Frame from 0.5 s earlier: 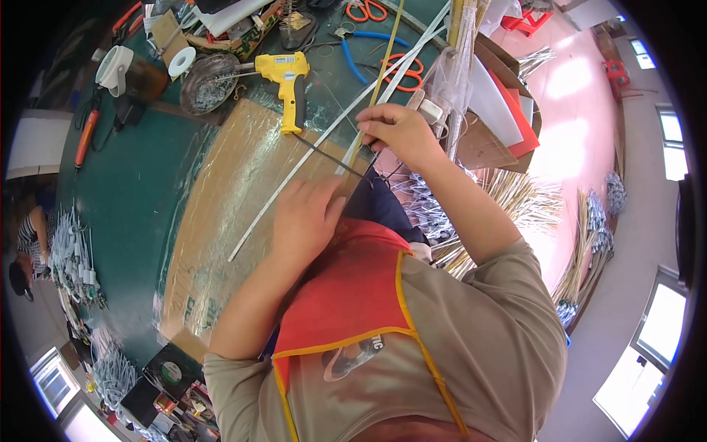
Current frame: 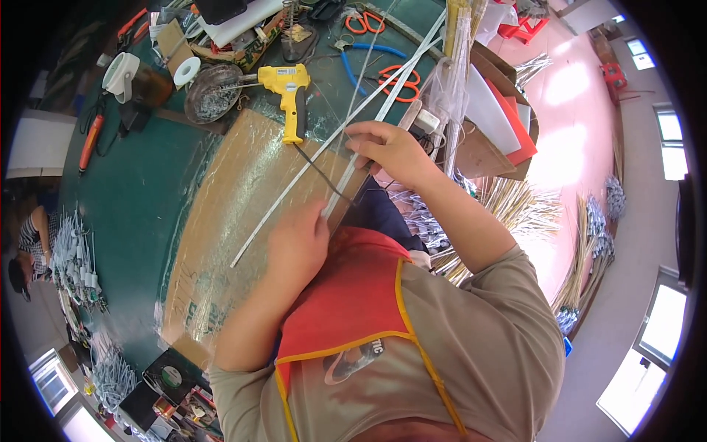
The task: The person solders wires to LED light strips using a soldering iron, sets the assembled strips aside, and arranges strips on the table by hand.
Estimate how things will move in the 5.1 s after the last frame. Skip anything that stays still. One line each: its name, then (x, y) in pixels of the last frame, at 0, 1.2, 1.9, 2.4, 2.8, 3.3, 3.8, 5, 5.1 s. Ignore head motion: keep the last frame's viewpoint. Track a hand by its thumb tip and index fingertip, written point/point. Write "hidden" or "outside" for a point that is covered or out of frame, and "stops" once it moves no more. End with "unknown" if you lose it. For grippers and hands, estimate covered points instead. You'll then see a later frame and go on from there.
white LED strip: (321, 149) (321, 149) (321, 149) (321, 149) (321, 149) (315, 163) (302, 196) hidden hidden
white LED strip: (353, 102) (321, 150) (321, 150) (321, 150) (321, 150) (321, 150) (298, 182) (307, 136) (307, 136)
pair of white LED strips: (356, 160) (354, 179) stops
pair of yellow-backed LED strips: hidden outside outside outside outside (377, 26) (363, 56) (361, 86) (361, 87)
left hand: (320, 220)/(319, 203) (268, 293)/(237, 268) (275, 297)/(238, 275) (251, 286)/(217, 265) (244, 267)/(228, 255) (252, 264)/(247, 262) (258, 299)/(250, 292) (335, 208)/(324, 199) (340, 196)/(327, 191)
right hand: (353, 146)/(346, 135) outside outside outside outside (358, 73)/(360, 77) (342, 119)/(352, 122) (340, 140)/(352, 145) (341, 142)/(351, 148)

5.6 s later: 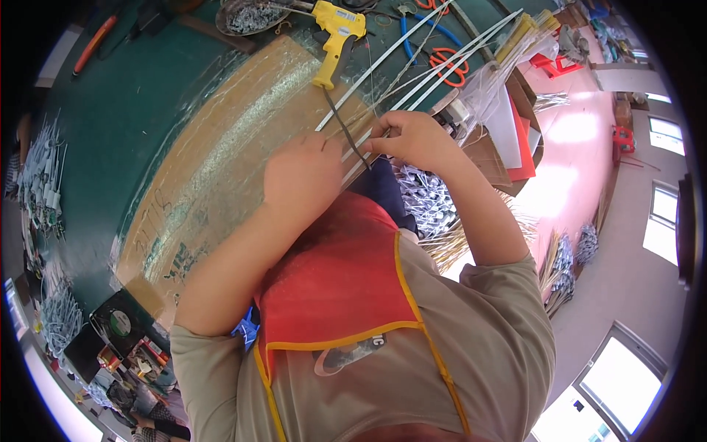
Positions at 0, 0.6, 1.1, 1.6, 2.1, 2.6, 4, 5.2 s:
white LED strip: (370, 71) (370, 71) (370, 71) (338, 91) (376, 81) (367, 88) stops
pair of white LED strips: (359, 164) (357, 162) (342, 175) (370, 105) (386, 96) (392, 99) stops
pair of yellow-backed LED strips: (389, 88) (354, 122) (318, 153) (336, 105) (375, 70) (373, 84) stops
left hand: (334, 160)/(330, 158) (241, 263)/(238, 259) (244, 287)/(203, 259) (276, 245)/(239, 210) (277, 223)/(261, 194) (258, 231)/(249, 211) (237, 237)/(232, 231) (234, 239)/(230, 232)
right hand: (364, 144)/(376, 142) (398, 99)/(403, 103) (364, 172)/(363, 138) (305, 187)/(287, 151) (308, 182)/(296, 157) (272, 220)/(220, 216) (489, 336)/(373, 179) outside

